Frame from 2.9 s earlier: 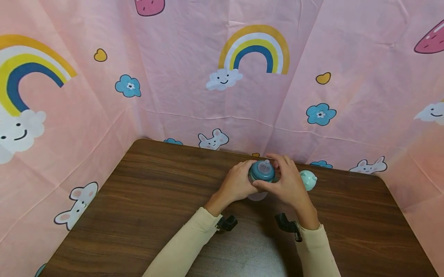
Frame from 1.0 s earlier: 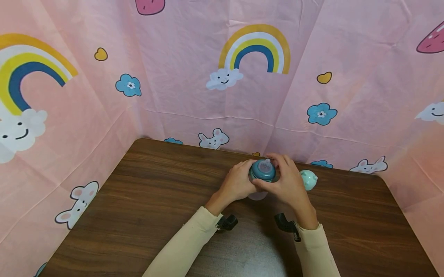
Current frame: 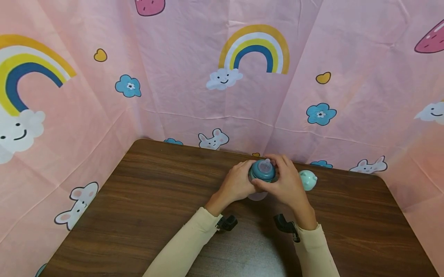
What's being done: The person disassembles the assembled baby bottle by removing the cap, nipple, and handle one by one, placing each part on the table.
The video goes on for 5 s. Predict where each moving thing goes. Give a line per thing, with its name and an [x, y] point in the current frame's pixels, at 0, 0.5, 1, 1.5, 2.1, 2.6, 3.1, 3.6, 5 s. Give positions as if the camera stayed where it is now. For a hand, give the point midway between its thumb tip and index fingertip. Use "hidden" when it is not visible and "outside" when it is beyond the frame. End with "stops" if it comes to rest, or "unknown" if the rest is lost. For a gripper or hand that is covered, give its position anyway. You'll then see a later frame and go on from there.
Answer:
blue collar with clear nipple: [264, 169] [263, 169] [264, 168] [263, 169] [264, 169] [264, 167] [266, 165] [271, 162] [292, 162]
right hand: [252, 168] [253, 168] [253, 169] [252, 169] [253, 169] [253, 168] [256, 166] [261, 163] [281, 161]

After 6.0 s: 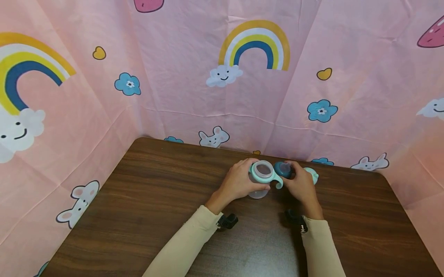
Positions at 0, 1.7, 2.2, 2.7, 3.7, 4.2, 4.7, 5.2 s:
right hand: [275, 169] [275, 173] [276, 172] [280, 168] [267, 174] stops

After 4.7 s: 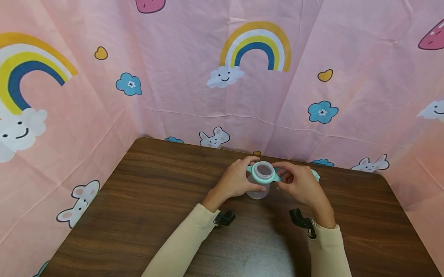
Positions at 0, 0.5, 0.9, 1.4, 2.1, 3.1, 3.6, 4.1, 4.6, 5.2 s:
mint green handle ring: [264, 172] [264, 172] [264, 171] [265, 172] [264, 171] [264, 171] [264, 171] [265, 168] [269, 165] [281, 161]
right hand: [267, 175] [268, 174] [268, 174] [268, 174] [268, 174] [267, 174] [267, 174] [268, 172] [271, 169] [283, 166]

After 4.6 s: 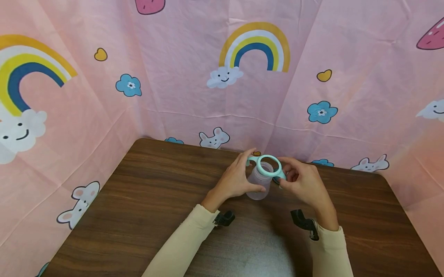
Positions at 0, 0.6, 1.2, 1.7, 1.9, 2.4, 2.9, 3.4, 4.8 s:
mint green handle ring: [269, 165] [281, 161] [293, 161] [306, 161] [313, 161] [327, 168] [335, 176] [336, 181] [329, 189]
left hand: [253, 168] [253, 169] [256, 175] stops
right hand: [271, 170] [282, 166] [294, 166] [305, 166] [311, 166] [323, 173] [334, 180] [336, 185] [328, 196]

